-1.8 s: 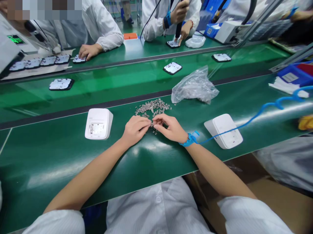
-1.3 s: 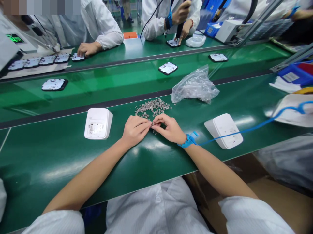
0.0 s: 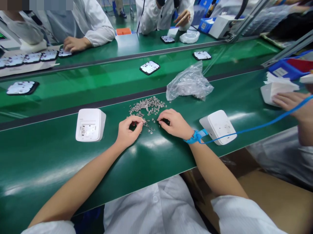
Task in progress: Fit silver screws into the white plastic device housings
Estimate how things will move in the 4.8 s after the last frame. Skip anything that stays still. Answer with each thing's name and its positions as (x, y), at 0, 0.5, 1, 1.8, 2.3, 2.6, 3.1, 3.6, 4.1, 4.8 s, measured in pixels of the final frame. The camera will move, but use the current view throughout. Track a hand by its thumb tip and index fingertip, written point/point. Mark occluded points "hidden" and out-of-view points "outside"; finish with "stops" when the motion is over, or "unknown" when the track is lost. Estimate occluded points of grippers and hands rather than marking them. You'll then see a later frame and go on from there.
left hand: (143, 123)/(143, 124) (140, 125)/(139, 128) (143, 128)/(146, 125) (156, 134)/(152, 124) (153, 134)/(150, 133) (154, 135)/(150, 136) (154, 137)/(151, 138) (154, 142)/(151, 140) (154, 142)/(151, 140) (152, 127)/(146, 127)
right hand: (160, 121)/(158, 122) (168, 116)/(167, 115) (169, 115)/(168, 116) (156, 125)/(157, 127) (154, 126)/(153, 128) (152, 128)/(152, 129) (151, 133)/(153, 131) (151, 135)/(152, 133) (152, 136)/(152, 134) (177, 116)/(175, 118)

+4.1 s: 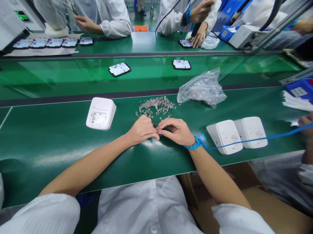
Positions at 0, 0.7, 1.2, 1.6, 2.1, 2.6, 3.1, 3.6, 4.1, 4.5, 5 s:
white plastic device housing: (225, 136) (225, 136) (222, 136) (183, 142) (173, 145) (174, 147) (174, 148) (173, 148) (172, 148) (171, 149) (173, 146)
left hand: (161, 139)/(157, 137) (159, 124)/(153, 124) (155, 125)/(155, 122) (177, 171)/(179, 155) (174, 171)/(169, 158) (175, 173)/(172, 161) (175, 172)/(173, 161) (175, 172)/(173, 161) stops
right hand: (159, 132)/(160, 131) (187, 116)/(185, 118) (230, 136)/(227, 134) (204, 143)/(200, 140) (173, 137)/(172, 139) (173, 138)/(173, 141) (173, 138)/(175, 141) (172, 139)/(174, 142) (174, 140)/(174, 143) (173, 141)/(174, 144) (176, 147)/(172, 148)

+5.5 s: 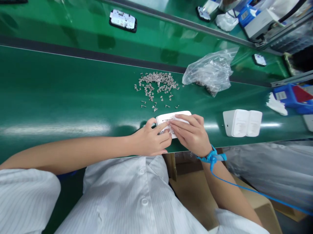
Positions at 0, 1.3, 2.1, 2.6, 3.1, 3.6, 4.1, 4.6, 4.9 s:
white plastic device housing: (172, 124) (171, 124) (99, 127) (50, 96) stops
white plastic device housing: (236, 123) (236, 123) (236, 123) (229, 122) (183, 139) (179, 140) (180, 141) (182, 141) (183, 140)
left hand: (167, 149)/(169, 137) (167, 151)/(167, 138) (93, 161)/(94, 147) (124, 125)/(126, 115) (186, 168)/(177, 146) (183, 169)/(175, 152) (178, 132)/(176, 129) stops
right hand: (174, 127)/(168, 127) (167, 118)/(168, 114) (170, 104)/(167, 106) (231, 124)/(224, 123) (195, 129)/(188, 129) (184, 133)/(179, 134) (184, 132)/(182, 135) (186, 144)/(179, 137) (186, 143)/(178, 137)

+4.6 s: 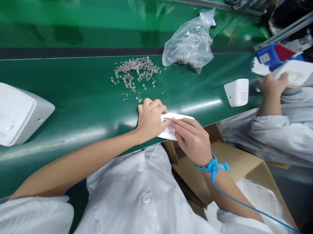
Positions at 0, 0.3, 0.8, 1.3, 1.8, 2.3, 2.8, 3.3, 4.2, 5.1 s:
white plastic device housing: (174, 127) (174, 126) (175, 125) (175, 125) (166, 129) (76, 136) (61, 119) (55, 118) stops
white plastic device housing: (237, 92) (237, 92) (237, 92) (237, 92) (237, 88) (219, 106) (191, 115) (187, 117) (166, 117) (166, 117)
left hand: (166, 117)/(166, 116) (166, 119)/(165, 115) (166, 117)/(163, 117) (165, 117)/(162, 118) (163, 130)/(160, 134) (69, 144)/(64, 151) (49, 125)/(46, 132) (185, 145)/(180, 137) (168, 138)/(163, 127) (168, 139)/(165, 126)
right hand: (177, 129)/(168, 125) (176, 128)/(168, 125) (175, 129)/(166, 127) (175, 128)/(168, 129) (230, 92)/(234, 90) (199, 99)/(203, 97) (158, 90)/(164, 91) (172, 87)/(169, 85) (169, 109)/(168, 113) (171, 118)/(165, 116)

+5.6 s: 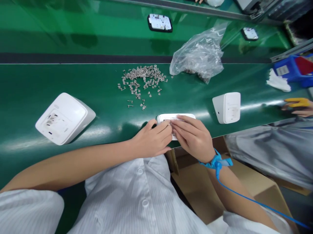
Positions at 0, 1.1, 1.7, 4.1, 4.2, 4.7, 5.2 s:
white plastic device housing: (174, 126) (172, 125) (169, 126) outside stops
left hand: (169, 147)/(169, 135) (170, 147)/(168, 132) (172, 150)/(165, 137) (127, 108)/(132, 107) (128, 108)/(130, 108) (128, 107)/(128, 108) (125, 104)/(126, 106)
right hand: (176, 130)/(167, 126) (174, 119)/(170, 113) (170, 121)/(166, 116) unknown

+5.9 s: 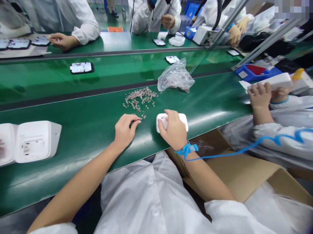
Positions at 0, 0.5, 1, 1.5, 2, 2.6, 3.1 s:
white plastic device housing: (172, 123) (151, 126) (151, 126) (149, 125) (150, 125) (152, 123) (153, 123)
left hand: (139, 120)/(139, 121) (145, 127)/(145, 130) (159, 143)/(152, 135) (155, 139)/(150, 136) (158, 142)/(153, 135) (158, 140)/(154, 134) (158, 139)/(153, 134)
right hand: (160, 120)/(163, 111) (149, 129)/(145, 129) (152, 121)/(151, 123) (148, 121)/(150, 123) (150, 121)/(149, 124) (154, 125)/(148, 126) (153, 124)/(149, 128)

